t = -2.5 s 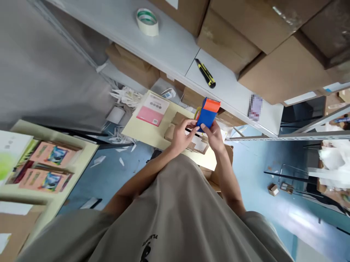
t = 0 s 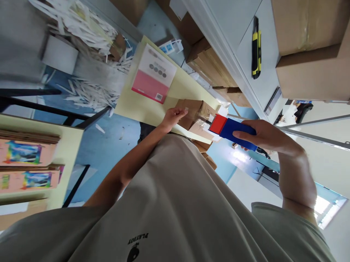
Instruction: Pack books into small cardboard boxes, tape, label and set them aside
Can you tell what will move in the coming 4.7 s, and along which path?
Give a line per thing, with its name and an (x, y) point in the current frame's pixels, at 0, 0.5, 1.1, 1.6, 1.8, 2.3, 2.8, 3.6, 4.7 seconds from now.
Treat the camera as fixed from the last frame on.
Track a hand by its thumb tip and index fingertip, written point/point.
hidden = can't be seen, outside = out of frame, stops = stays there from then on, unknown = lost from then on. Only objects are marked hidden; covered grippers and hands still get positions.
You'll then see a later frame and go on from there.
small cardboard box: (196, 118) (196, 117) (196, 117) (202, 124) (202, 124) (199, 123) (194, 121) (196, 122) (224, 137)
orange and blue tape dispenser: (232, 132) (227, 130) (225, 135) (231, 138) (223, 134) (224, 135) (239, 144) (222, 140) (264, 86)
left hand: (192, 109)/(185, 115) (193, 111)/(188, 114) (197, 127)/(204, 115) (197, 128)/(200, 118) (197, 128)/(200, 118) (199, 115)/(195, 116) (189, 113)/(188, 114) (190, 113)/(187, 112) (254, 112)/(264, 102)
right hand: (230, 135)/(238, 141) (222, 133)/(233, 138) (221, 137)/(232, 143) (225, 138)/(232, 144) (218, 135)/(223, 137) (218, 136)/(219, 135) (236, 143)/(234, 143) (217, 140)/(216, 140) (262, 85)/(264, 77)

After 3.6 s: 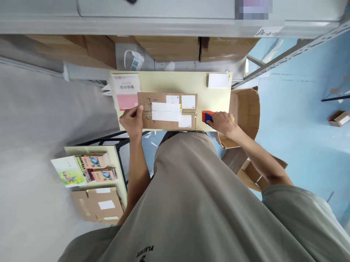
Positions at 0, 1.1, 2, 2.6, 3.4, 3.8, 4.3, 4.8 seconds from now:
small cardboard box: (167, 111) (164, 115) (161, 112) (158, 85) (171, 103) (169, 89) (171, 88) (168, 88)
orange and blue tape dispenser: (214, 118) outside outside stops
left hand: (140, 106)/(140, 106) (164, 43)/(163, 2) (143, 106)/(145, 115) (138, 111)/(140, 112) unknown
right hand: (206, 122)/(212, 122) outside (191, 111)/(196, 122) (191, 113)/(194, 109) (196, 101)/(197, 100) (200, 107)/(198, 103) (193, 114)/(196, 113) (189, 116)/(189, 115)

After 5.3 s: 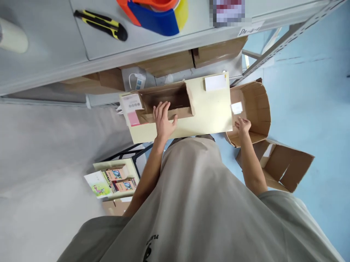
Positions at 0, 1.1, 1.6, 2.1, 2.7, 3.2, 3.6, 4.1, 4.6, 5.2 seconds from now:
small cardboard box: (163, 103) (166, 101) (166, 101) (166, 101) (168, 101) (169, 109) (171, 113) (172, 104) (173, 106) (169, 111)
pink and white books: (132, 108) (132, 108) (130, 111) (132, 109) (77, 105) (135, 82) (154, 99) (178, 108) (174, 111) (169, 112)
left hand: (177, 114)/(171, 102) (130, 119)/(128, 119) (127, 117)/(127, 117) (126, 112)/(125, 110) (54, 124)/(52, 111) (106, 83)/(111, 75) (137, 96)/(140, 90) (165, 107)/(173, 105) (168, 120)/(165, 102) (167, 129)/(161, 111)
right hand: (235, 116)/(240, 118) (197, 99)/(200, 95) (123, 128)/(126, 121) (128, 118)/(132, 114) (179, 97)/(175, 95) (183, 109)/(179, 109) (182, 114)/(185, 109) (186, 109)/(183, 91) (191, 112)/(185, 98) (174, 97)/(179, 82)

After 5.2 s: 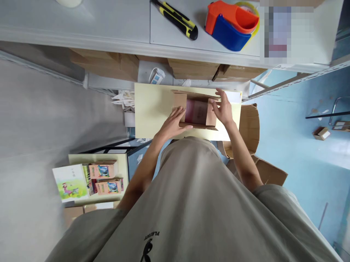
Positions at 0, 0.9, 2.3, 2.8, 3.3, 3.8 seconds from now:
orange and blue tape dispenser: (232, 25) (232, 25) (229, 25) (220, 77) (194, 110) (180, 126)
right hand: (211, 98)/(212, 88) (212, 109)/(211, 106) (223, 46)/(231, 22) (211, 87)/(215, 82) (188, 121)/(193, 116) (177, 137)/(190, 129)

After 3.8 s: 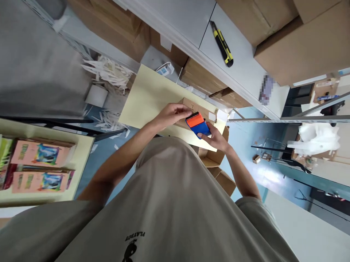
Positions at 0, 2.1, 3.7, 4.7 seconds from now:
small cardboard box: (194, 113) hidden (196, 121) (194, 120)
orange and blue tape dispenser: (199, 125) (199, 111) (218, 127) (233, 132)
right hand: (195, 134)/(201, 131) (190, 112)/(208, 117) (214, 128)/(218, 130) (229, 133)/(234, 135)

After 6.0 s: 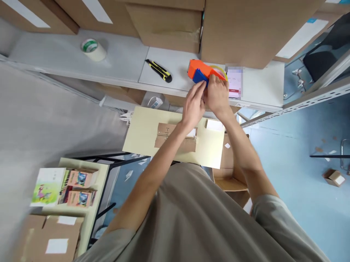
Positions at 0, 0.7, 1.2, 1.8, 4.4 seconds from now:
small cardboard box: (175, 138) (178, 137) (177, 138) (171, 122) (169, 131)
white shipping label: (215, 125) (215, 125) (215, 125) (215, 125) (204, 121)
left hand: (202, 96)/(209, 83) (166, 136)/(160, 137) (161, 134)/(159, 140) (154, 130)/(155, 131) (204, 113)/(200, 118)
right hand: (203, 85)/(206, 79) (190, 139)/(198, 134) unknown

